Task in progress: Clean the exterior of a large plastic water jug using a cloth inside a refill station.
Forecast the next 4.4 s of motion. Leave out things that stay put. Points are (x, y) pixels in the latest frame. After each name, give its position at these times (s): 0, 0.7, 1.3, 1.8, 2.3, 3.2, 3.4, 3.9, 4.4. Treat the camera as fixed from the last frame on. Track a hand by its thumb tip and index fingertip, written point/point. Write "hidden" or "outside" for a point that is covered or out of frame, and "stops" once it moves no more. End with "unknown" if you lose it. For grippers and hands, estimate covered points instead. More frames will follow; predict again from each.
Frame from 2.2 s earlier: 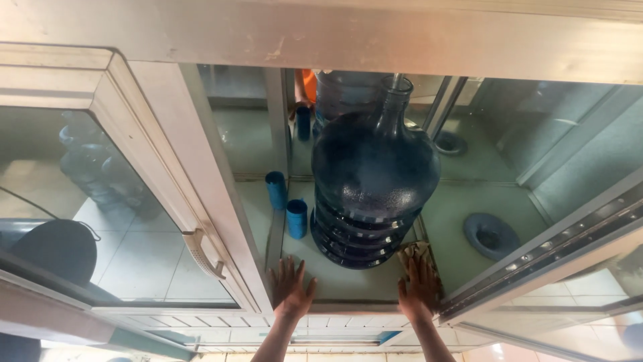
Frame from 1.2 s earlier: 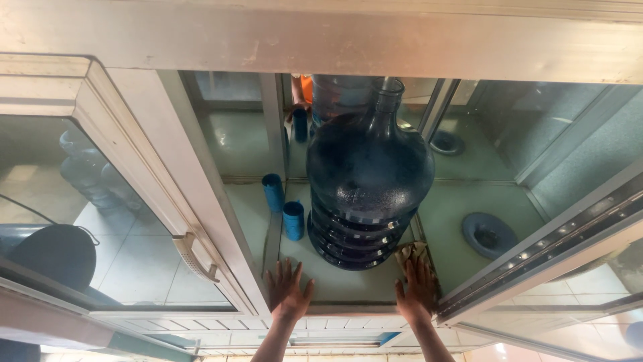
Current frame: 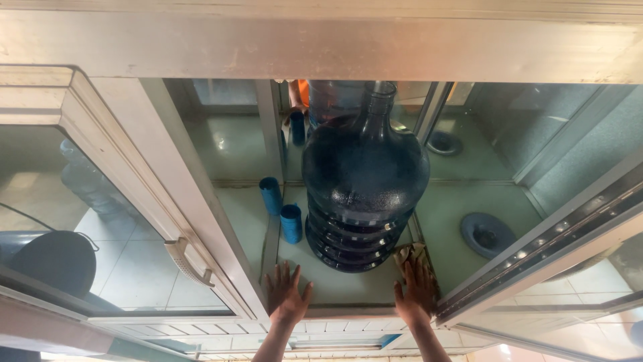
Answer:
left hand: (311, 283)/(298, 264) (311, 283)/(298, 265) (311, 283)/(298, 265) (310, 283)/(298, 265) (310, 283)/(298, 265) (356, 169)/(329, 133) (349, 163)/(333, 135) (331, 158)/(335, 139) (330, 160)/(334, 141)

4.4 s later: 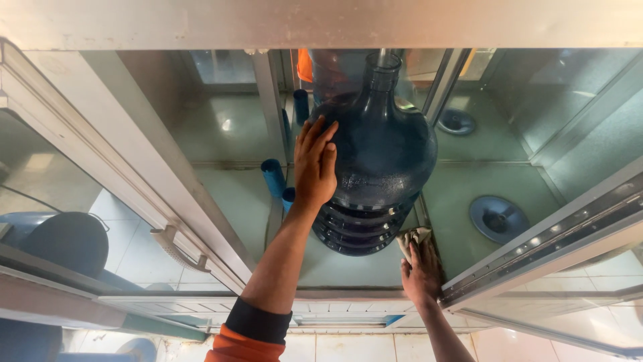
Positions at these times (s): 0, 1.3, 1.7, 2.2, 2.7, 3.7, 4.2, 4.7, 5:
right hand: (404, 260)/(412, 241) (403, 261)/(412, 242) (403, 261)/(412, 241) (403, 261)/(412, 242) (403, 261)/(412, 242) (403, 262)/(412, 242) (403, 260)/(414, 240) (411, 202)/(442, 168) (441, 154)/(545, 60)

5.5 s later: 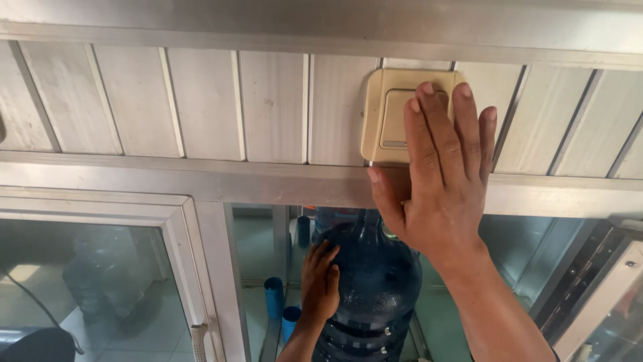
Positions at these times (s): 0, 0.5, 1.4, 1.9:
left hand: (331, 264)/(337, 247) (331, 265)/(337, 247) (333, 267)/(338, 250) (334, 286)/(328, 264)
right hand: (372, 167)/(412, 105) (370, 164)/(406, 103) (368, 174)/(403, 115) (383, 281)/(402, 247)

